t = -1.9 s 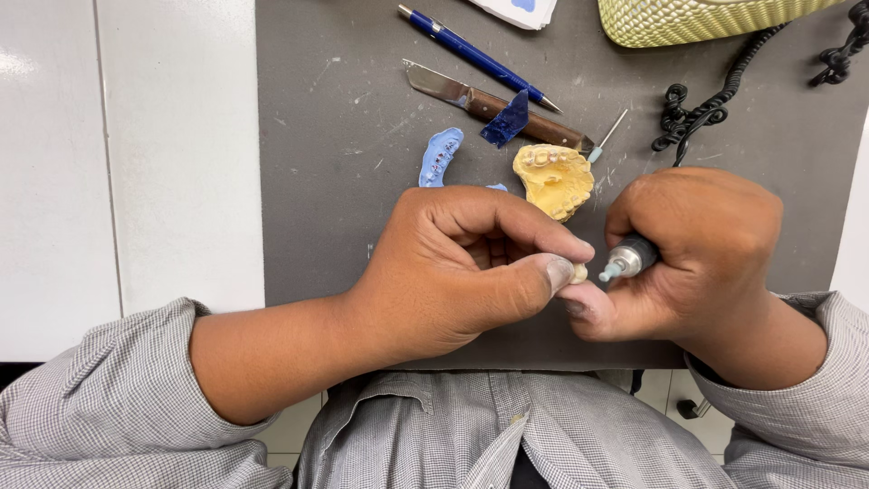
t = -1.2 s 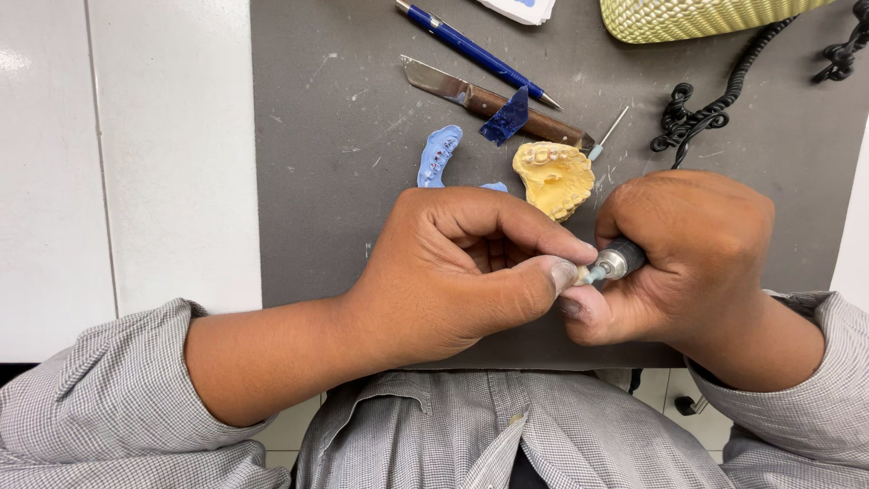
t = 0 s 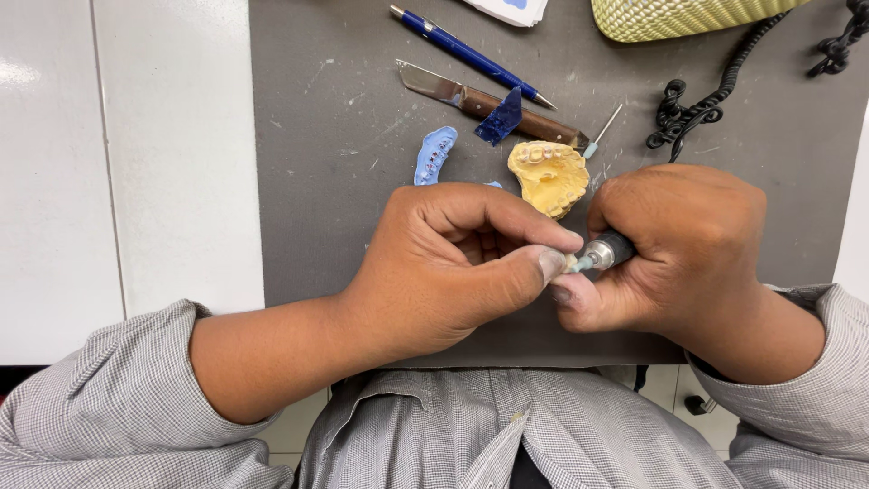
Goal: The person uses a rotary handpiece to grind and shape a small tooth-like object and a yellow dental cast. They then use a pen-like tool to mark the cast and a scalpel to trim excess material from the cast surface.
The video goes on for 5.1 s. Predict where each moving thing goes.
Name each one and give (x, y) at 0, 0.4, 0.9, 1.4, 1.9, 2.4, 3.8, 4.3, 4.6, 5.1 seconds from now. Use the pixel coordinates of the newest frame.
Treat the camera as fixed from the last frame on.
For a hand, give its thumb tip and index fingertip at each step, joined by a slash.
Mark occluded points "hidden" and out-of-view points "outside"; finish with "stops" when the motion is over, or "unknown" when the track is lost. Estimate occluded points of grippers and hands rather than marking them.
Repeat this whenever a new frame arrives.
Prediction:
black rotary handpiece: (611, 249) (618, 249) (608, 253) (667, 178) (647, 143) (555, 189) stops
small tooth-like crown: (569, 264) (570, 268) (568, 266) (554, 219) (551, 212) (576, 216) hidden hidden hidden hidden
yellow dental cast: (549, 177) (549, 177) (549, 177) (549, 177) (549, 177) (549, 177) hidden hidden hidden (476, 186)
left hand: (544, 260)/(562, 247) (545, 262)/(562, 249) (546, 262)/(561, 248) (532, 217)/(560, 190) (534, 214)/(536, 207) (542, 230)/(543, 221) unknown
right hand: (532, 289)/(618, 244) (538, 284)/(622, 245) (534, 288)/(615, 248) (633, 201)/(657, 172) (647, 164)/(677, 133) (586, 249)/(609, 192) unknown

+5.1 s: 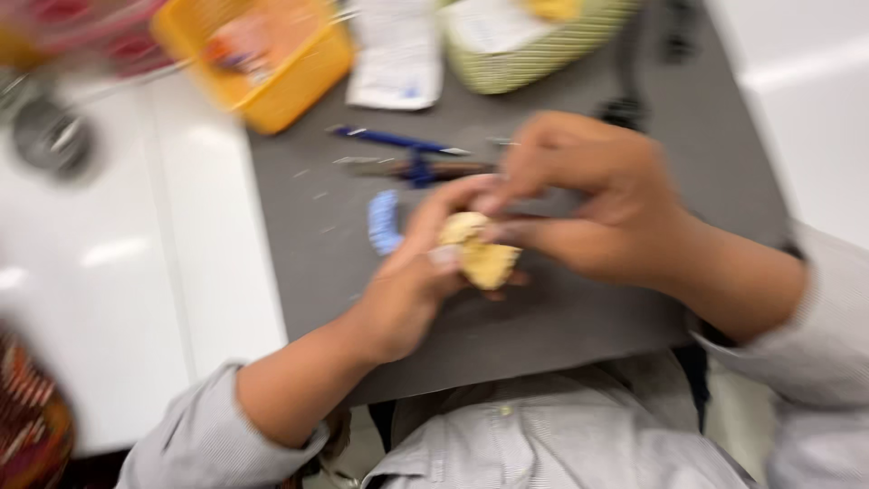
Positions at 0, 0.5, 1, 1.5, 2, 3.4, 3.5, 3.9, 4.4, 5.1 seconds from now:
small tooth-like crown: hidden (482, 305) (481, 319) (489, 340) (481, 335) (493, 366) (492, 363) (476, 330) stops
yellow dental cast: (481, 251) (479, 327) (474, 328) (477, 337) (478, 344) stops
left hand: (455, 256)/(488, 186) (451, 323)/(500, 252) (479, 360)/(478, 257) (496, 387)/(469, 290) (476, 370)/(478, 264) (490, 374)/(485, 307) (488, 372)/(482, 303) (475, 362)/(484, 271) (474, 364)/(486, 266) (475, 368)/(490, 267)
right hand: (486, 239)/(482, 209) (503, 313)/(485, 290) (504, 337)/(496, 295) (505, 356)/(499, 315) (515, 353)/(505, 309) (523, 370)/(515, 342) (521, 367)/(515, 341) (524, 385)/(516, 322) stops

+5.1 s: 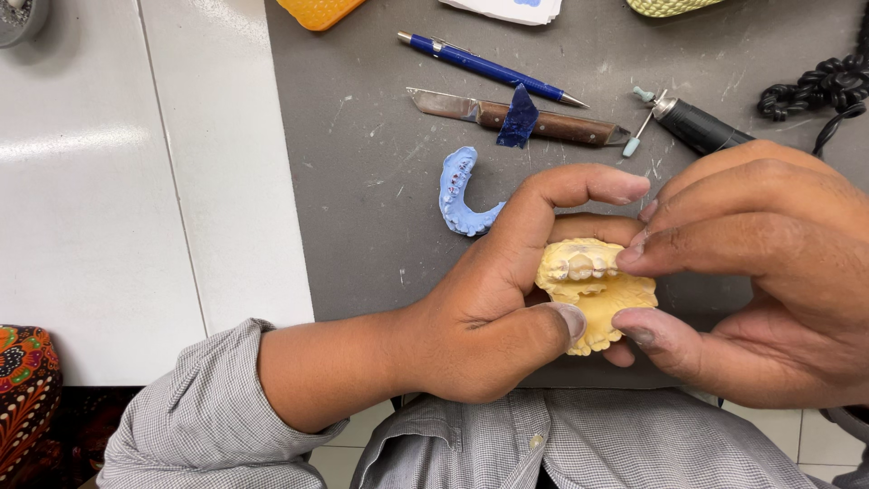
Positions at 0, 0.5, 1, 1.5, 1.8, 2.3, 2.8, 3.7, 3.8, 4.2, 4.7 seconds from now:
small tooth-like crown: (580, 266) (583, 270) (597, 265) (634, 286) (636, 294) (648, 282) (647, 263) (657, 276) (658, 275) (662, 276) (638, 237)
yellow dental cast: (596, 292) (598, 293) (605, 259) (609, 276) (608, 286) (610, 284) (630, 285) (625, 309) (628, 309) (630, 310) (630, 272)
left hand: (566, 313)/(628, 178) (567, 316)/(624, 190) (593, 291)/(620, 176) (627, 313)/(613, 206) (633, 316)/(609, 226) (622, 301)/(629, 290) (666, 339)/(693, 340) (636, 358)/(638, 373) (633, 357)/(643, 372) (627, 352)/(650, 389) (640, 337)/(678, 340)
right hand: (623, 340)/(644, 259) (622, 333)/(643, 254) (631, 268)/(650, 231) (637, 262)/(655, 219) (631, 273)/(650, 230) (655, 327)/(646, 227) (660, 298)/(662, 241) (657, 290)/(674, 245) (657, 289)/(671, 243) (664, 289)/(674, 240) (690, 298)/(667, 199)

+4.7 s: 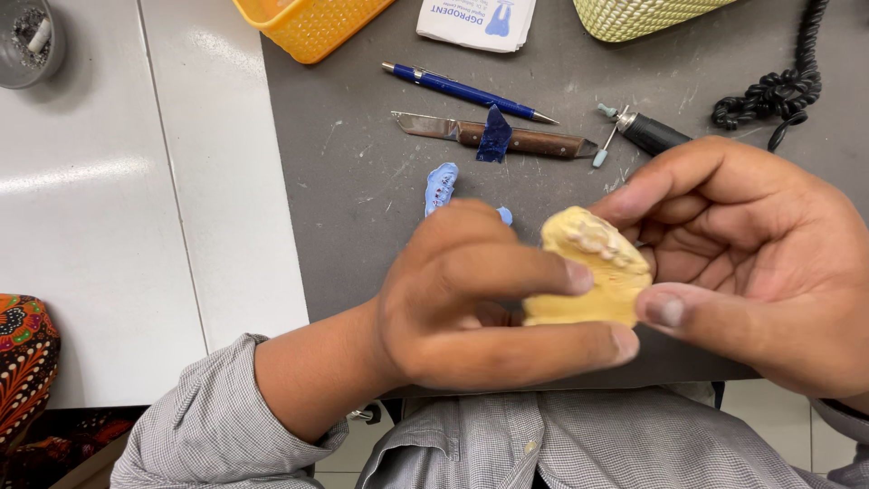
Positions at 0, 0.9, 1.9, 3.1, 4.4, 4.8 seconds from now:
small tooth-like crown: (596, 238) (574, 284) (578, 272) hidden hidden hidden
yellow dental cast: (596, 272) (586, 312) (578, 273) outside stops
left hand: (602, 331)/(625, 328) (599, 409)/(614, 257) (568, 290)/(559, 241) (429, 278)/(436, 167) (399, 248)/(397, 178) (365, 124)/(368, 86)
right hand: (651, 294)/(625, 202) (646, 291)/(611, 186) (633, 289)/(670, 210) (584, 265)/(576, 229) (713, 139)/(722, 97) (581, 160)/(607, 126)

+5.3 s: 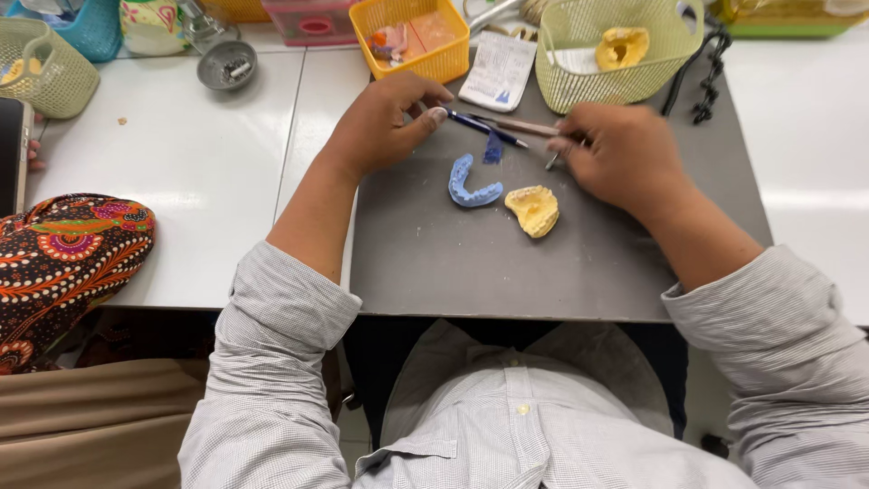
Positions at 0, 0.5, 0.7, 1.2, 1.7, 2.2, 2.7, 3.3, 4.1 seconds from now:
wooden-handled knife: (527, 128) (559, 89) (548, 138) (573, 90) (567, 113) (556, 108) (564, 129) (566, 124) (563, 140)
blue mechanical pencil: (482, 126) (482, 126) (482, 126) (482, 126) (482, 126) (482, 126) (482, 126) (482, 126) (470, 107)
left hand: (443, 117)/(446, 99) (455, 142)/(458, 122) (459, 142)/(461, 122) (461, 142)/(464, 120) (460, 141)/(462, 121) (455, 150)/(458, 131) (452, 153)/(458, 132) (454, 157)/(461, 136) (464, 145)/(466, 117)
right hand: (555, 138)/(569, 125) (587, 128)/(610, 128) (580, 159)/(597, 150) (597, 106)/(608, 122) (601, 106)/(616, 135) (599, 113)/(609, 148) (604, 110)/(616, 150) (607, 105)/(619, 148) (614, 105)/(623, 149)

